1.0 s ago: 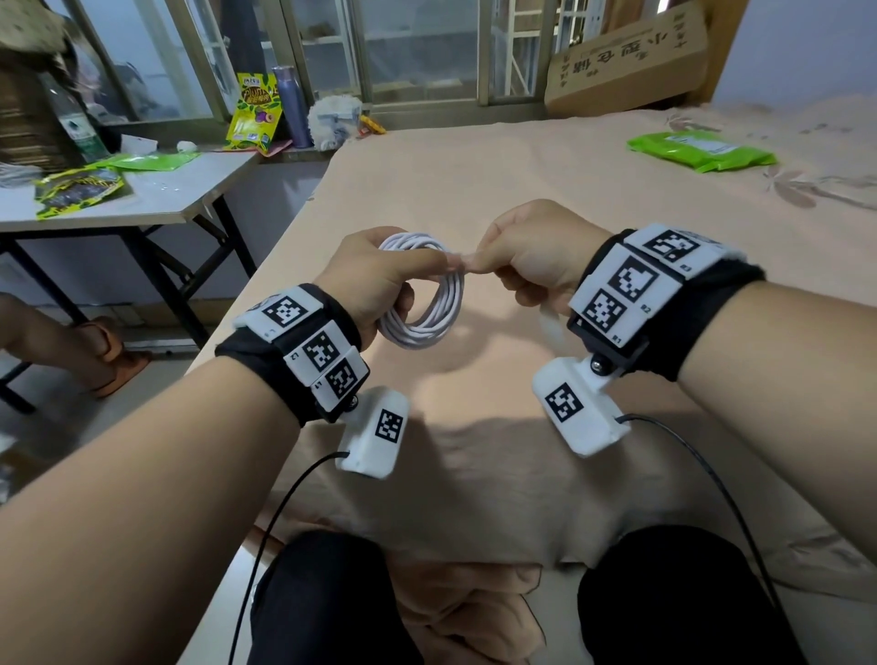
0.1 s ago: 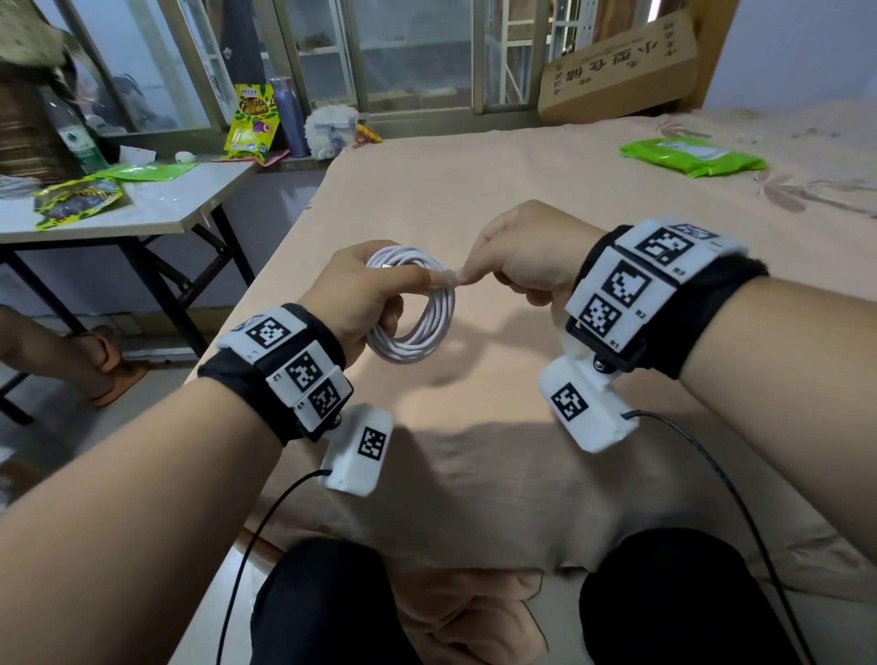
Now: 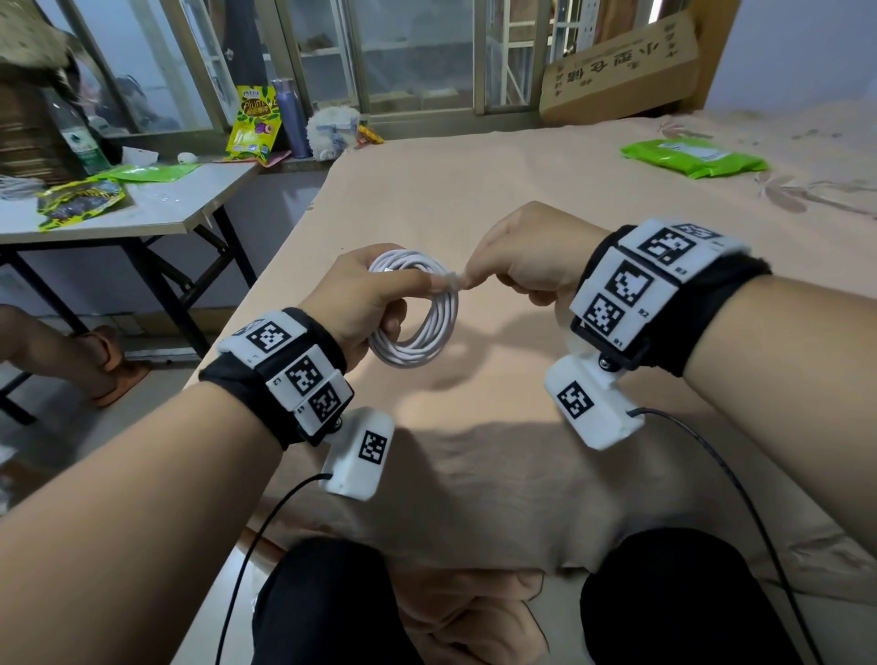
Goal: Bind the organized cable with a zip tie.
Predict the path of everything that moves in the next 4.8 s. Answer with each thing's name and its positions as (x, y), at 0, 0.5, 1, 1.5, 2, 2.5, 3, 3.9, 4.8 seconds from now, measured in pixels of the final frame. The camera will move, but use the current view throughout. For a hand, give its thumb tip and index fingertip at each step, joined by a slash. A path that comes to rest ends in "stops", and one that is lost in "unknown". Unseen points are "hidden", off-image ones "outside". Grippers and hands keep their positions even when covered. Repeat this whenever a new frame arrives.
coiled white cable: (412, 307) (409, 294) (413, 296) (418, 301) (430, 284) (435, 278) (440, 291) (409, 315) (431, 312)
grey cable tie strap: (454, 281) (443, 265) (435, 255) (447, 267) (458, 279) (476, 257) (464, 257) (456, 289) (434, 279)
left hand: (442, 281)/(423, 279) (436, 265)/(421, 264) (425, 256)/(415, 259) (422, 236)/(433, 252) (436, 257)/(444, 250) (433, 275)/(443, 246) (444, 279)/(452, 255) (436, 255)/(427, 280) (442, 242)/(431, 268)
right hand: (463, 287)/(486, 286) (454, 241)/(464, 253) (435, 244)/(447, 261) (424, 276)/(426, 290) (447, 256)/(457, 244) (467, 225)/(446, 242) (472, 267)/(436, 248) (490, 282)/(493, 294) (425, 292)/(477, 294)

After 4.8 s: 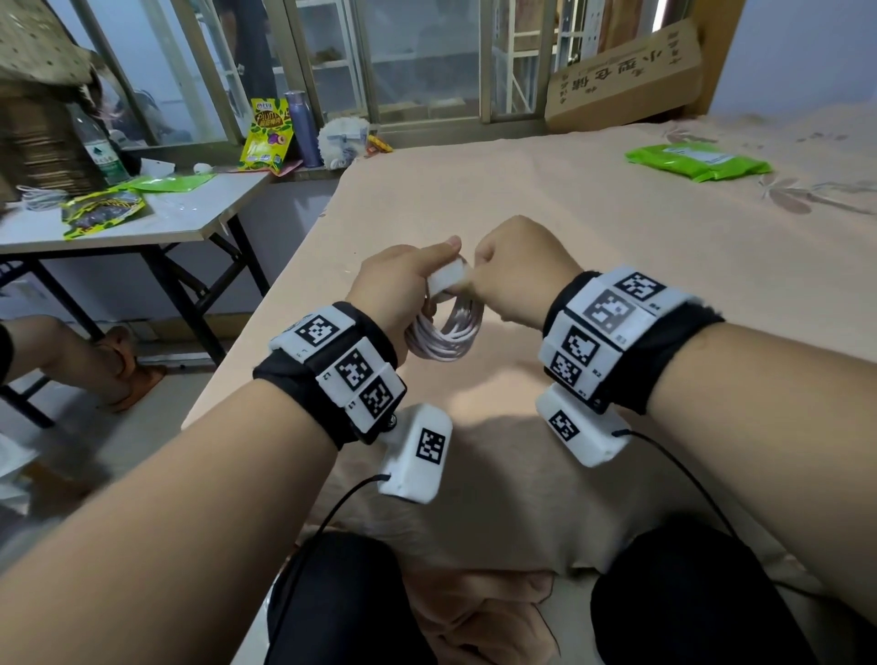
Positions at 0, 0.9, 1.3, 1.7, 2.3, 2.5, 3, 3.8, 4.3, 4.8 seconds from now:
coiled white cable: (444, 310) (443, 300) (433, 307) (406, 320) (405, 318) (402, 318) (386, 338) (420, 346) (426, 324) (426, 322)
grey cable tie strap: (447, 278) hidden hidden (435, 290) (444, 284) (441, 284) (434, 311) (443, 318) hidden hidden
left hand: (454, 243)/(444, 268) (454, 230)/(459, 253) (439, 236)/(438, 262) (416, 252)/(413, 272) (412, 240)/(410, 275) (405, 239)/(395, 275) (408, 271)/(382, 300) (436, 291)/(438, 304) (444, 253)/(438, 276) (440, 255)/(438, 271)
right hand: (438, 290)/(488, 292) (442, 292)/(436, 247) (419, 285)/(447, 276) (432, 279)/(466, 311) (459, 288)/(489, 315) (452, 288)/(480, 316) (454, 272)/(484, 303) (444, 311)/(458, 318) (437, 300)/(465, 281) (434, 293)/(442, 257)

